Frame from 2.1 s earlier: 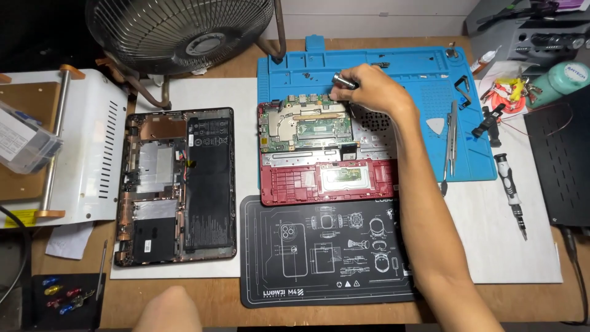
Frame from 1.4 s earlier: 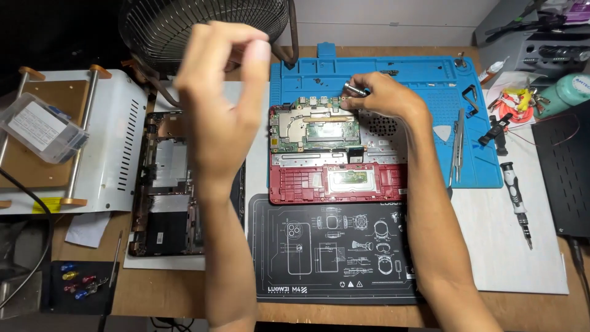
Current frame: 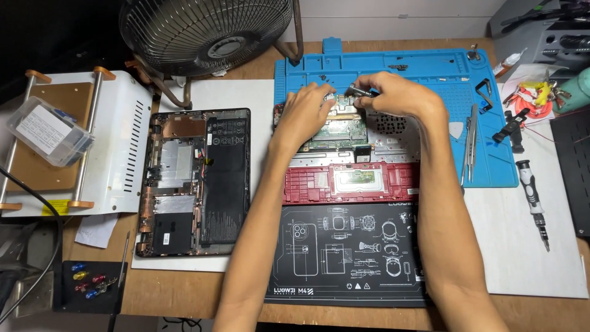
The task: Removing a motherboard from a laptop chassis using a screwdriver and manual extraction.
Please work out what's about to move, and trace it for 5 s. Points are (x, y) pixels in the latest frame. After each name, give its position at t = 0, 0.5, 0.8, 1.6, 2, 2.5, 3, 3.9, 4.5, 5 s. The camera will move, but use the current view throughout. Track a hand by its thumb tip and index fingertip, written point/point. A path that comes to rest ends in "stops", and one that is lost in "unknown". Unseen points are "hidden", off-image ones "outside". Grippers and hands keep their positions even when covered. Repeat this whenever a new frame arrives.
green laptop motherboard: (324, 124) (327, 122) (325, 122) (327, 121) (325, 121) (320, 121) (320, 119) (343, 93) (337, 100) (352, 97)
black precision screwdriver with silver cap: (362, 91) (379, 80) (374, 89) (383, 83) (369, 81) (365, 84) (363, 76) (389, 43) (354, 80) (391, 69)
left hand: (331, 100)/(334, 93) (335, 100)/(333, 95) (335, 100)/(334, 96) (335, 100)/(334, 93) (333, 95)/(336, 95) (298, 85)/(303, 84) (290, 98)/(293, 98) (335, 66)/(328, 60) (324, 73)/(340, 83) (345, 103)/(334, 89)
right hand: (356, 105)/(351, 96) (361, 88)/(371, 92) (356, 107)/(367, 96) (365, 99)/(376, 93) (352, 95)/(363, 95) (349, 92)/(355, 100) (348, 84)/(347, 90) (364, 49)/(367, 56) (332, 97)/(353, 94) (365, 79)/(388, 97)

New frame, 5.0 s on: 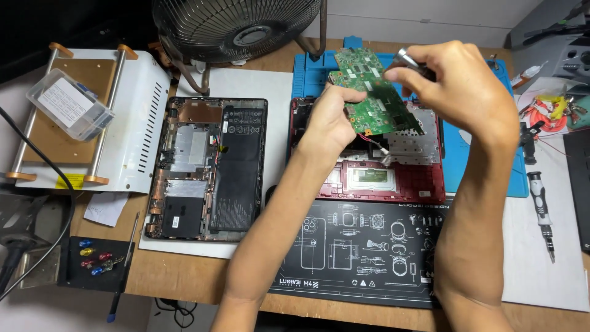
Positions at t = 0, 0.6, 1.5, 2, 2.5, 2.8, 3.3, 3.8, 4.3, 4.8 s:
green laptop motherboard: (372, 93) (345, 85) (358, 98) (360, 110) (348, 103) (352, 105) (351, 112) (351, 112) (355, 115) (357, 116)
black precision screwdriver with silver cap: (418, 66) (459, 45) (418, 59) (432, 80) (439, 84) (496, 50) (438, 100) (429, 97) (420, 101) (421, 101)
left hand: (365, 99)/(354, 84) (369, 80)/(404, 97) (365, 81)/(369, 81) (372, 90)/(377, 91) (359, 82)/(365, 78) (363, 84)/(368, 81) (365, 89)/(369, 91) (365, 86)/(369, 93) (371, 90)/(375, 97) (372, 92)/(379, 98)
right hand: (391, 74)/(412, 94) (427, 46)/(432, 56) (403, 70)/(415, 70) (415, 73)/(447, 76) (464, 89)/(446, 71) (509, 55)/(486, 48) (425, 106)/(433, 108) (414, 104)/(419, 100) (406, 110)/(414, 109) (407, 108)/(415, 111)

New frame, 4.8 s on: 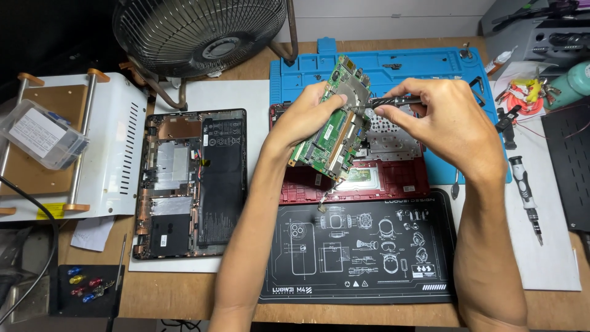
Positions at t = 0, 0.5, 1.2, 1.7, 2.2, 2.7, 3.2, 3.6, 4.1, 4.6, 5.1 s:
right hand: (379, 109)/(388, 111) (381, 112)/(392, 113) (381, 112)/(393, 115) (377, 107)/(398, 124) (376, 107)/(426, 132) (379, 124)/(393, 112) (382, 103)/(430, 132) (380, 106)/(421, 135) (380, 121)/(395, 117) (375, 113)/(413, 136) (381, 104)/(428, 135)

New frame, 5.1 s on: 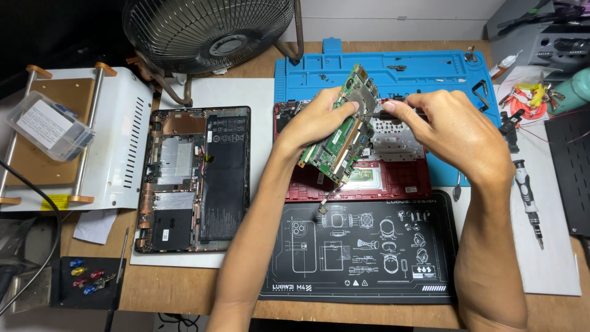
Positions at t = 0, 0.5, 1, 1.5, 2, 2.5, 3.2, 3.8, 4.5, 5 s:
right hand: (386, 104)/(433, 135) (387, 104)/(433, 135) (386, 105)/(432, 135) (387, 105)/(433, 134) (386, 105)/(435, 133) (385, 105)/(434, 134) (386, 106)/(432, 135) (385, 106)/(432, 135) (384, 109)/(420, 136) (384, 118)/(402, 124)

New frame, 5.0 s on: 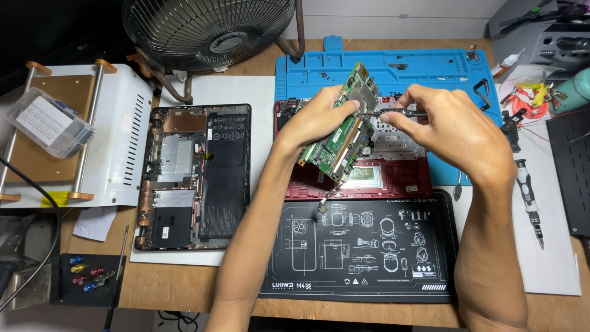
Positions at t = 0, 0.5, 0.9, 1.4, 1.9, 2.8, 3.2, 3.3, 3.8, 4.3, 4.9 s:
right hand: (385, 117)/(403, 123) (385, 117)/(403, 124) (384, 116)/(405, 126) (384, 116)/(410, 131) (385, 116)/(414, 133) (385, 117)/(408, 130) (384, 118)/(404, 124) (384, 118)/(405, 124) (384, 119)/(407, 127) stops

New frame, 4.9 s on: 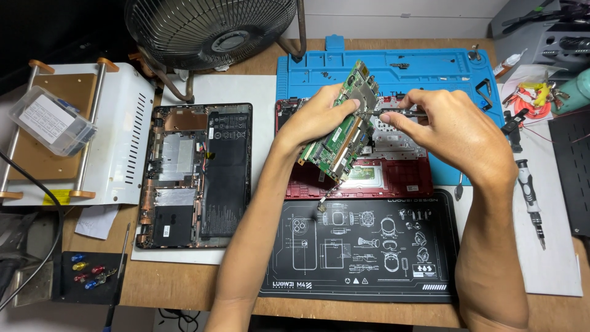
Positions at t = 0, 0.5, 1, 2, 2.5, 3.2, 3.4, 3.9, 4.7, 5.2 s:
black precision screwdriver with silver cap: (401, 113) (401, 112) (401, 112) (401, 111) (402, 112) (402, 114) (401, 113) (400, 114) (400, 114) (428, 99)
left hand: (358, 100)/(359, 109) (358, 100)/(358, 109) (357, 100)/(355, 110) (359, 101)/(361, 109) (360, 101)/(361, 110) (360, 103)/(360, 111) (359, 102)/(362, 110) (358, 101)/(358, 110) (358, 99)/(366, 99) (355, 98)/(345, 76)
right hand: (384, 116)/(410, 129) (383, 117)/(408, 127) (385, 116)/(412, 130) (385, 109)/(422, 133) (385, 113)/(412, 131) (385, 124)/(399, 115) (383, 111)/(416, 135) (384, 119)/(405, 123) (386, 122)/(396, 117) (416, 106)/(426, 104)

